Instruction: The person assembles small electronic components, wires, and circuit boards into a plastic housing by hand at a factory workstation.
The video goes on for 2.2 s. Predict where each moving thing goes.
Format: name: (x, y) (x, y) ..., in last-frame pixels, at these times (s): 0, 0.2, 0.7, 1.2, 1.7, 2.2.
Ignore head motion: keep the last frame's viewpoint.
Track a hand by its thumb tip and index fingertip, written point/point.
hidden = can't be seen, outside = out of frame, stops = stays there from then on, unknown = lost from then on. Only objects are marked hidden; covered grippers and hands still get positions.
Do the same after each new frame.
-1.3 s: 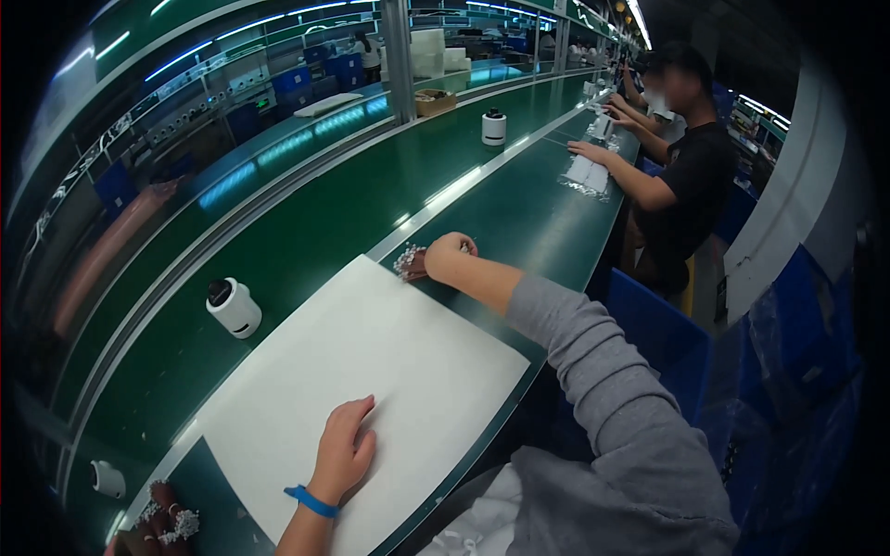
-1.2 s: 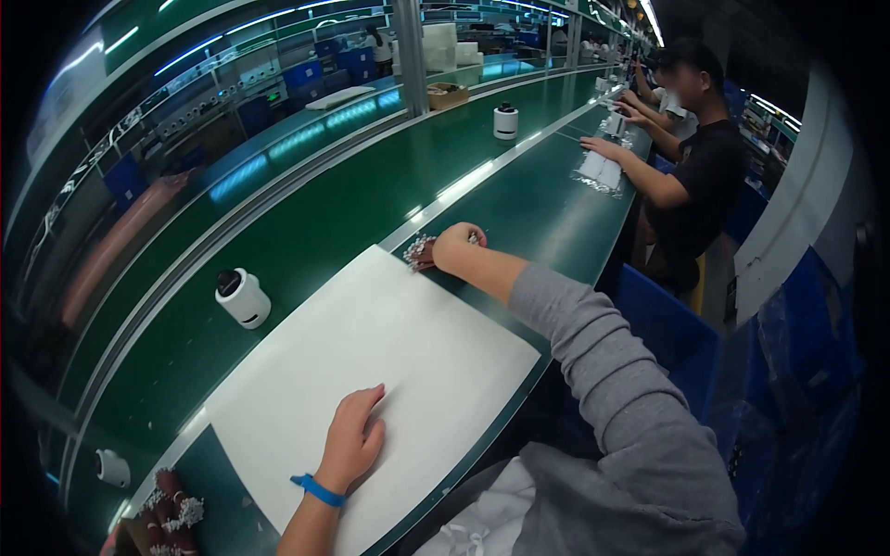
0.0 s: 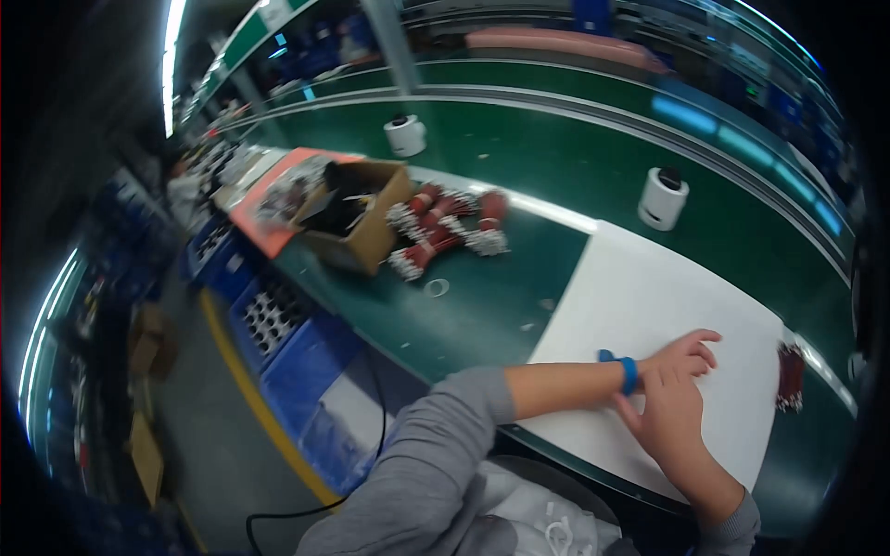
blue anti-static wrist strap: (626, 374) (630, 373) (644, 328) (575, 352) (451, 228) (357, 147)
left hand: (702, 371)/(717, 341) (700, 360)/(710, 337) (692, 352)/(701, 360) (613, 396)/(622, 389) (553, 343)/(583, 329) (361, 148)/(362, 132)
right hand: (625, 403)/(641, 379) (629, 393)/(643, 387) (718, 324)/(721, 341) (656, 349)/(661, 367) (623, 366)/(630, 389) (669, 386)/(672, 402)

